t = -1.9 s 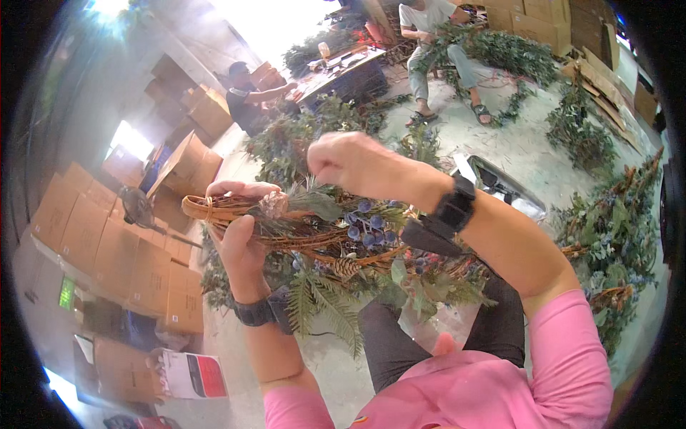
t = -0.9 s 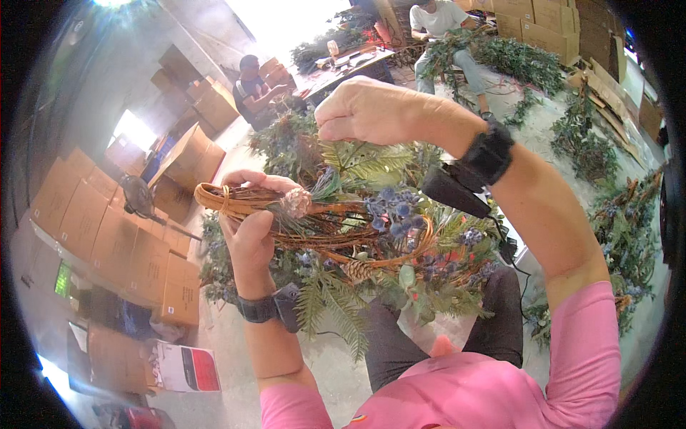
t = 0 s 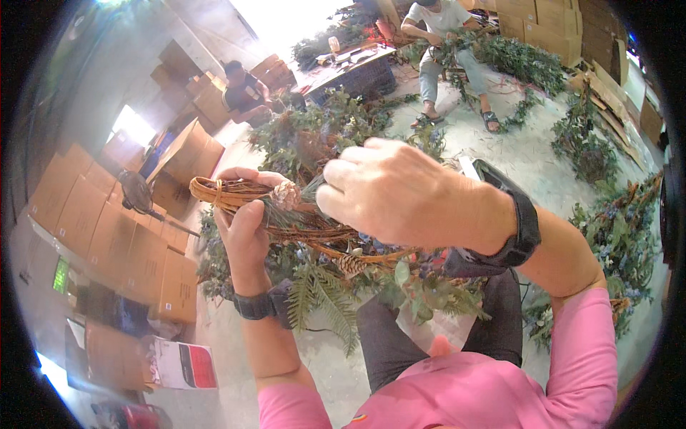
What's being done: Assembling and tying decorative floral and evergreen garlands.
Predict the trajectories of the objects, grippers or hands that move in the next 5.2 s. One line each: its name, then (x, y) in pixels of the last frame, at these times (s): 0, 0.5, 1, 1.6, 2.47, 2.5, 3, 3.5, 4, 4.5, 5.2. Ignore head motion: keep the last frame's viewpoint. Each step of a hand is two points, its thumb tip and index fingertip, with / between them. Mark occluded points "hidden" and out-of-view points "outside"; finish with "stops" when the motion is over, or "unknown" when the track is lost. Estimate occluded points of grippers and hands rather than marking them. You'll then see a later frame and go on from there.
evergreen swag with blue berries and twig loop: (348, 236) (349, 235) (349, 248) (374, 244) (387, 261) (388, 258) (405, 258) (367, 212) (373, 219) stops
left hand: (257, 204)/(252, 171) (252, 208)/(247, 176) (246, 214)/(240, 183) (230, 244)/(226, 207) (211, 209)/(228, 211) (215, 202)/(235, 208) (245, 122)/(268, 138) (210, 115)/(221, 121) (254, 128)/(251, 125) (231, 127)/(242, 132) (225, 136)/(238, 140)
right hand: (350, 206)/(348, 197) (348, 181)/(338, 172) (335, 193)/(342, 194) (381, 144)/(364, 116) (456, 288)/(454, 283) (458, 287)/(456, 284) (508, 261)/(506, 265) (516, 259)/(512, 262) (456, 222)/(451, 214) (422, 253)/(419, 248) (420, 206)/(415, 204)

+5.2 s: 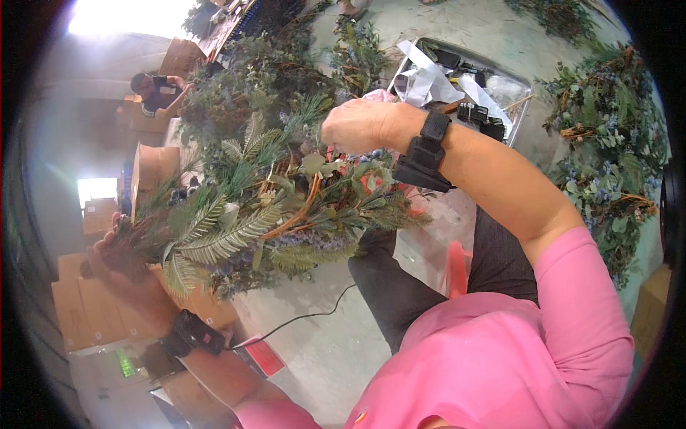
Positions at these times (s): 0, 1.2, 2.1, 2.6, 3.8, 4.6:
evergreen swag with blue berries and twig loop: (279, 204) (270, 205) (288, 221) (288, 221) (284, 229) (265, 243)
left hand: (95, 245)/(107, 234) (104, 264)/(114, 251) (129, 297)/(129, 283) (154, 292)/(122, 290) (137, 299)/(119, 287) (89, 346)/(91, 329)
right hand: (346, 144)/(341, 142) (318, 162)/(327, 160) (388, 128)/(383, 109) (378, 126)/(388, 121) (358, 144)/(363, 144) (415, 196)/(419, 191)

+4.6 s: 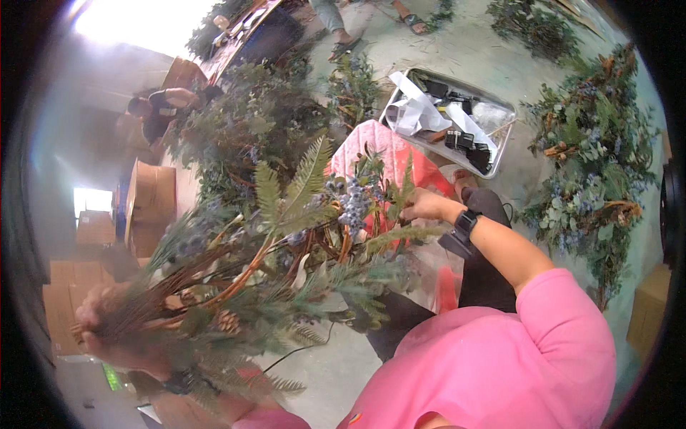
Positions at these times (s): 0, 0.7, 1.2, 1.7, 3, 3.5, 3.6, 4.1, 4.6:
evergreen swag with blue berries and twig loop: (263, 263) (292, 244) (279, 252) (408, 122) (595, 277) stops
left hand: (90, 339)/(94, 324) (103, 283)/(108, 253) (143, 211)/(106, 198) (160, 201)/(171, 166) (290, 281)/(291, 282) (324, 315)/(326, 314) (333, 314)/(336, 313) (342, 300)/(343, 301) unknown
right hand: (405, 220)/(408, 216) (413, 164)/(404, 160) (109, 244)/(119, 165) unknown

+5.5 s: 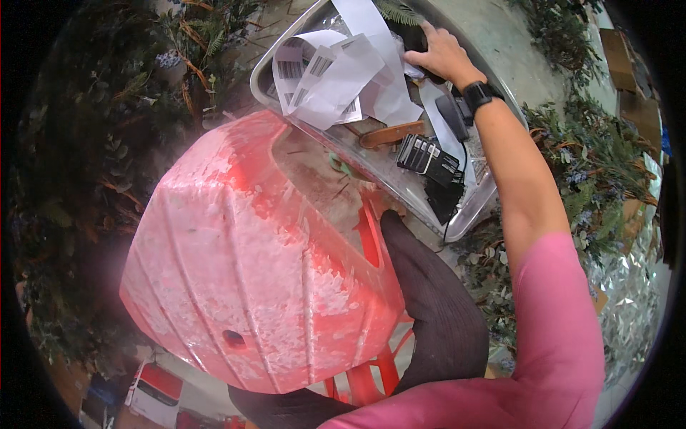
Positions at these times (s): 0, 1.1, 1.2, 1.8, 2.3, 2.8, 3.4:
evergreen swag with blue berries and pinecones: (120, 320) (120, 320) (120, 320) (120, 320) (120, 320) (120, 320) (93, 341)
smartphone: (413, 41) (430, 42) (435, 48) (411, 35) (424, 41) stops
left hand: (258, 304)/(262, 303) (270, 274)/(273, 272) (274, 271)/(277, 269) (284, 274)/(286, 271) (226, 343)/(228, 342) (188, 292)/(193, 289) (153, 392)/(165, 393)
right hand: (409, 58)/(421, 23) (433, 77)/(446, 38) (439, 83)/(452, 44) (423, 62)/(439, 29) (425, 155)/(413, 128) (299, 287)/(262, 266) (308, 269)/(279, 244)

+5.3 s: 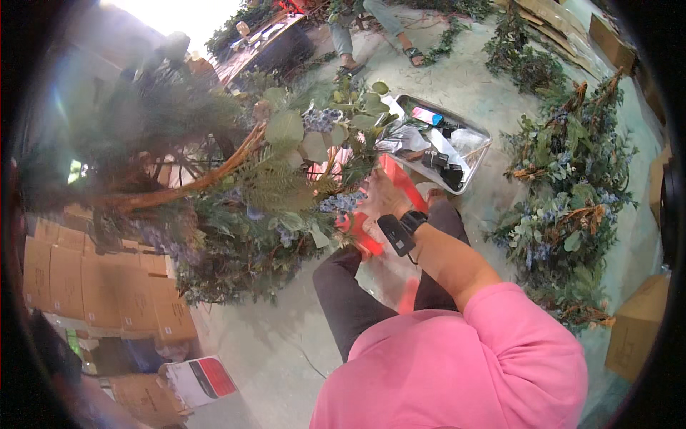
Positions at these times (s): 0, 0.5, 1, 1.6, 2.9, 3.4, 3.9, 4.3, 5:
evergreen swag with blue berries and pinecones: hidden (190, 132) (186, 146) (214, 129) (293, 122) (313, 140) (332, 157) stops
right hand: (376, 159)/(358, 165) (344, 150)/(325, 155) (335, 160)/(317, 168) (357, 214)/(350, 211) (410, 220)/(408, 224) (438, 180)/(433, 180) (478, 178)/(477, 180) (474, 166)/(474, 166) (479, 160)/(480, 162)

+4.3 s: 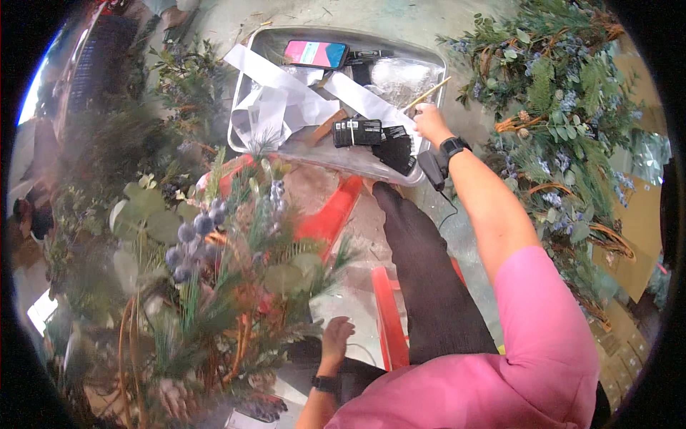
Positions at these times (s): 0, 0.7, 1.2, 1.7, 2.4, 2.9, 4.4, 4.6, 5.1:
black card tag with barcode: hidden hidden hidden (391, 147) (390, 150) (397, 146) (395, 300) (349, 399) (332, 395)
left hand: (346, 326)/(346, 321) (361, 317)/(362, 312) (365, 317)/(367, 312) (363, 316)/(365, 312) (365, 316)/(365, 312) (362, 318)/(363, 314) (353, 346)/(356, 332) (343, 406)/(341, 388) (327, 398)/(325, 390)
right hand: (416, 114)/(414, 113) (423, 105)/(423, 106) (403, 148)/(403, 153) (394, 154)/(400, 141) (399, 149)/(400, 135) (406, 148)/(415, 142) (415, 302)/(417, 304) (368, 402)/(373, 397) (448, 224)/(443, 230)

